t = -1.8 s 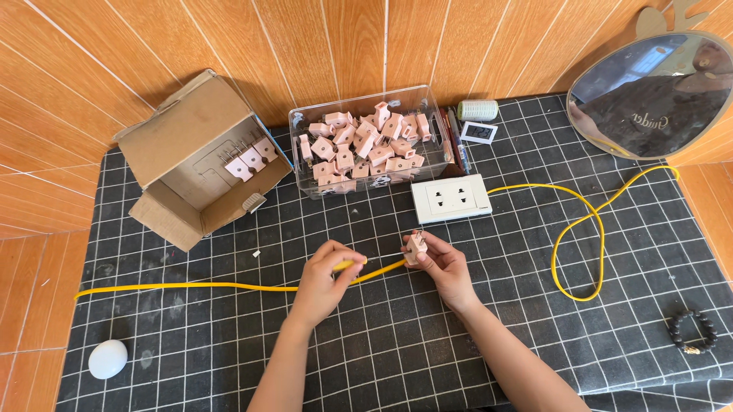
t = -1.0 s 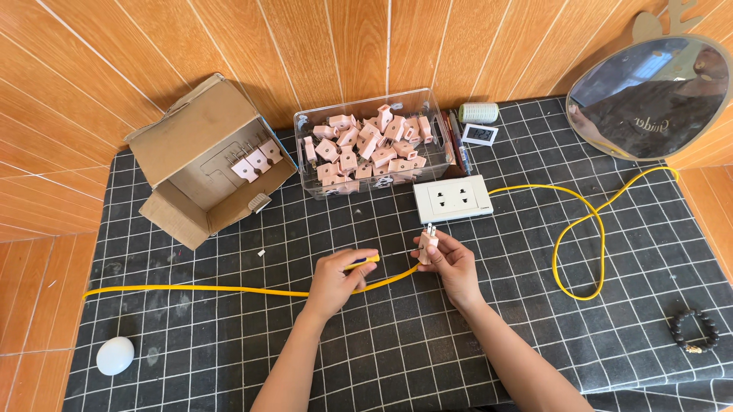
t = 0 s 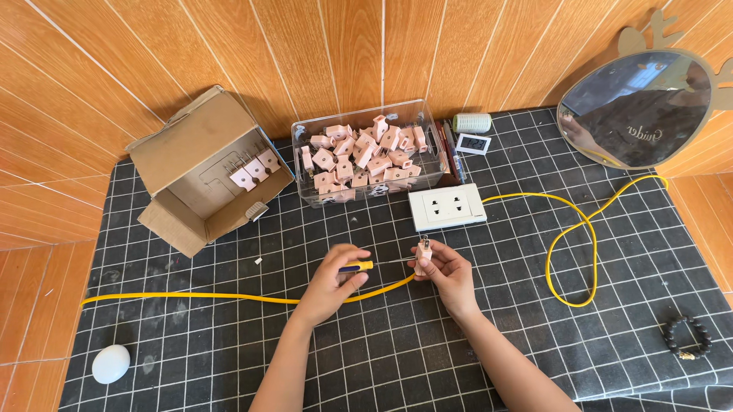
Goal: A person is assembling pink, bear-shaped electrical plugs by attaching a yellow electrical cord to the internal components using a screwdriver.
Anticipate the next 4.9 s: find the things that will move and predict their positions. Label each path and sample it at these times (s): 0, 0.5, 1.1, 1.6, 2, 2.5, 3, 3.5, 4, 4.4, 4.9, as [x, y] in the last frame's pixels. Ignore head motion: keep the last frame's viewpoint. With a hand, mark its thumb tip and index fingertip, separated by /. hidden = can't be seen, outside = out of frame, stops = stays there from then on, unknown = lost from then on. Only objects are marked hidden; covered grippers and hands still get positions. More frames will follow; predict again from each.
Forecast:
left hand: [365, 276]/[368, 255] [356, 262]/[366, 266] [358, 259]/[365, 273] [362, 269]/[368, 260] [358, 258]/[367, 269] [359, 262]/[364, 266] [364, 274]/[368, 259] [363, 272]/[366, 255] [360, 271]/[366, 263] stops

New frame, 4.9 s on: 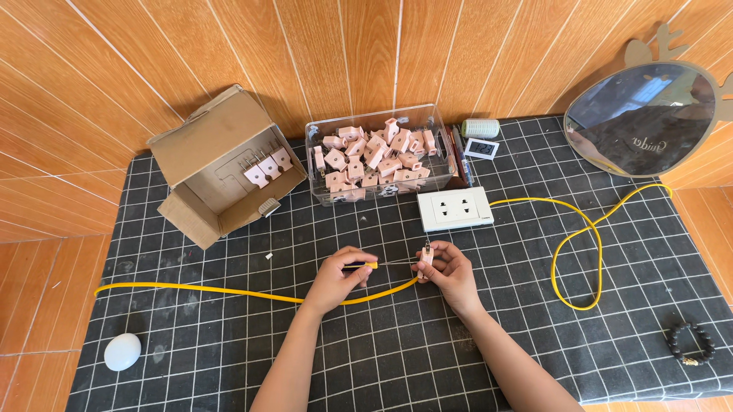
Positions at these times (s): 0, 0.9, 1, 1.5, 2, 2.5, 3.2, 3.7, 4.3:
yellow-handled screwdriver: [372, 264] [371, 265] [372, 265] [372, 264] [368, 264] [360, 258] [375, 283] stops
pink plug cover half: [424, 261] [424, 259] [424, 259] [424, 261] [423, 259] [396, 242] stops
pink plug base half: [431, 257] [431, 256] [431, 256] [438, 259] [435, 256] [436, 253] [445, 255] [495, 255] [497, 255]
left hand: [369, 268]/[376, 258] [378, 269]/[380, 257] [371, 268]/[375, 256] [372, 273]/[375, 254] [359, 253]/[367, 257] [367, 262]/[370, 252] [384, 291]/[384, 283] stops
right hand: [418, 264]/[426, 248] [418, 263]/[423, 243] [419, 262]/[423, 243] [420, 262]/[426, 246] [421, 258]/[428, 242] [428, 254]/[428, 238] [429, 257]/[436, 239] [485, 255]/[493, 236] [432, 285]/[430, 282]

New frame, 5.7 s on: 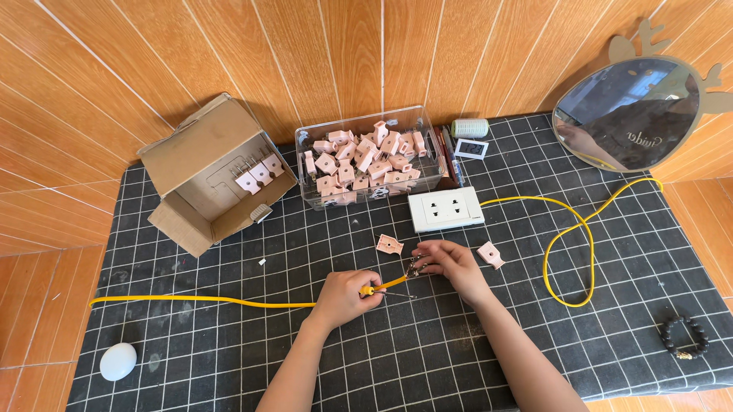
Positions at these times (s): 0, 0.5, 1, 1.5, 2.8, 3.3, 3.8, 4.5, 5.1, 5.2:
yellow-handled screwdriver: [368, 291] [370, 289] [370, 287] [365, 279] [361, 263] [361, 268] stops
metal plug prong: [417, 272] [418, 274] [418, 273] [413, 269] [415, 257] stops
metal plug prong: [412, 267] [413, 268] [414, 268] [410, 262] [418, 248] [415, 249] [416, 250] hidden hidden hidden
left hand: [380, 293]/[381, 284] [379, 293]/[380, 287] [379, 290]/[379, 282] [376, 280]/[375, 274] [361, 270]/[361, 257] [360, 272]/[361, 263] [362, 273]/[364, 266] [362, 266]/[366, 266] [360, 262]/[365, 272] [370, 273]/[371, 259]
right hand: [432, 247]/[418, 245] [431, 247]/[418, 251] [435, 245]/[417, 248] [417, 269]/[416, 257] [422, 255]/[416, 251] stops

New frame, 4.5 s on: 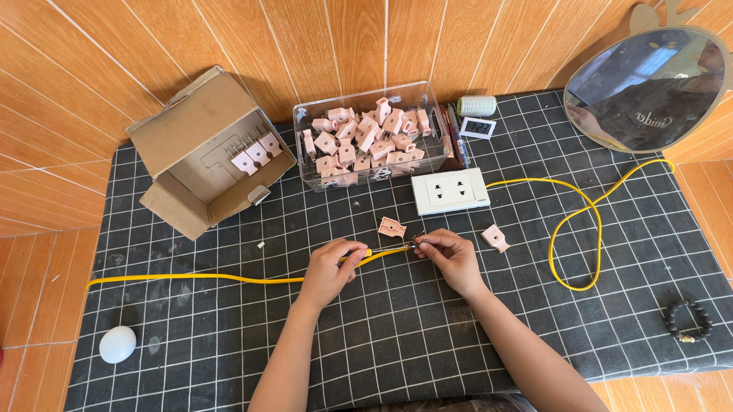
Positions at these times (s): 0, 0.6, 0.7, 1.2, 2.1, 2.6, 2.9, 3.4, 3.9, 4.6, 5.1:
yellow-handled screwdriver: [366, 253] [367, 255] [366, 253] [366, 252] [373, 258] [374, 263] [373, 263] [372, 263] [376, 267] [354, 251] [358, 254]
metal plug prong: hidden hidden hidden hidden [415, 236] [415, 234] [415, 232] [408, 233] [409, 247] [410, 257] [411, 257]
left hand: [361, 251]/[366, 250] [360, 246]/[365, 257] [370, 258]/[370, 243] [369, 257]/[372, 245] [377, 262]/[379, 250] [379, 266]/[380, 259] [379, 266]/[379, 258] [379, 266]/[380, 256] [379, 271]/[383, 260] [355, 255]/[358, 246] [359, 258]/[364, 250]
right hand: [422, 244]/[416, 240] [423, 242]/[418, 237] [423, 242]/[418, 237] [424, 242]/[418, 237] [419, 244]/[416, 239] [422, 242]/[417, 237] [418, 246]/[413, 241] [410, 254]/[408, 253] [422, 246]/[411, 239] stops

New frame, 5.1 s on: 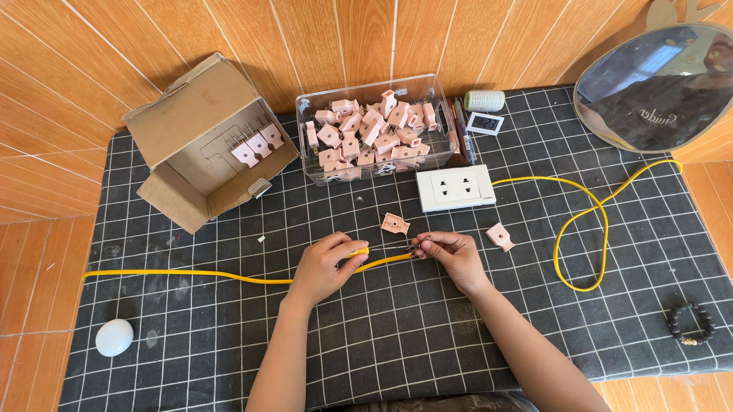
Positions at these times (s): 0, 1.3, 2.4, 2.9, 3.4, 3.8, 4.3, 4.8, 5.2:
yellow-handled screwdriver: [363, 251] [369, 246] [365, 256] [374, 260] [373, 261] [373, 259] [364, 262] [390, 294] [370, 282]
yellow electrical cord: [242, 278] [244, 274] [243, 274] [243, 276] [243, 277] [235, 288] stops
metal plug prong: [417, 246] [421, 244] [421, 246] [423, 248] [427, 248] [443, 233] [436, 236] [411, 287] [396, 268]
left hand: [364, 254]/[368, 246] [367, 255]/[373, 239] [374, 252]/[369, 259] [379, 262]/[384, 256] [380, 262]/[385, 257] [385, 259]/[384, 256] [377, 251]/[381, 245] [398, 275]/[408, 274] [386, 265]/[388, 263]
right hand: [423, 242]/[417, 236] [427, 240]/[423, 236] [425, 240]/[419, 237] [429, 236]/[420, 242] [432, 235]/[424, 241] [453, 223]/[443, 222] [439, 236]/[433, 231] [410, 280]/[402, 278] [437, 266]/[437, 248]

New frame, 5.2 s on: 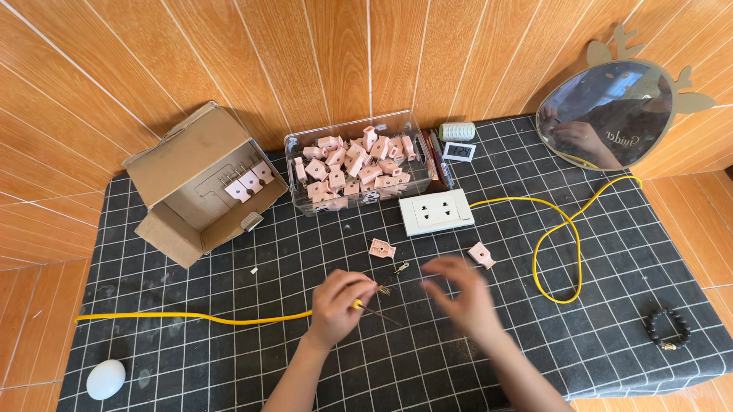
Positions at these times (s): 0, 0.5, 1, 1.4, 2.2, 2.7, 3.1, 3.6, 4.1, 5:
yellow-handled screwdriver: [359, 304] [345, 298] [349, 295] [352, 296] [363, 311] [362, 309] [341, 275] [369, 278] stops
pink plug base half: [481, 255] [480, 250] [448, 254] [426, 269] [403, 296] [401, 295] [417, 251] [425, 245] stops
metal plug prong: [383, 290] [370, 280] [374, 278] [378, 278] [393, 294] [391, 293] [407, 245] [415, 240] stops
left hand: [374, 287]/[375, 285] [359, 279]/[364, 277] [363, 278]/[368, 276] [365, 278]/[370, 278] [379, 293]/[386, 295] [375, 290]/[383, 290] [351, 271]/[338, 253] [371, 287]/[372, 271] [367, 282]/[368, 272] [373, 285]/[372, 266]
right hand: [423, 286]/[422, 269] [475, 258]/[488, 245] [459, 250]/[444, 247] [431, 262]/[421, 280] [392, 306]/[387, 297] [393, 299]/[389, 297] [411, 254]/[410, 247] [417, 249]/[421, 258] [414, 251]/[412, 247] [417, 250]/[416, 242]

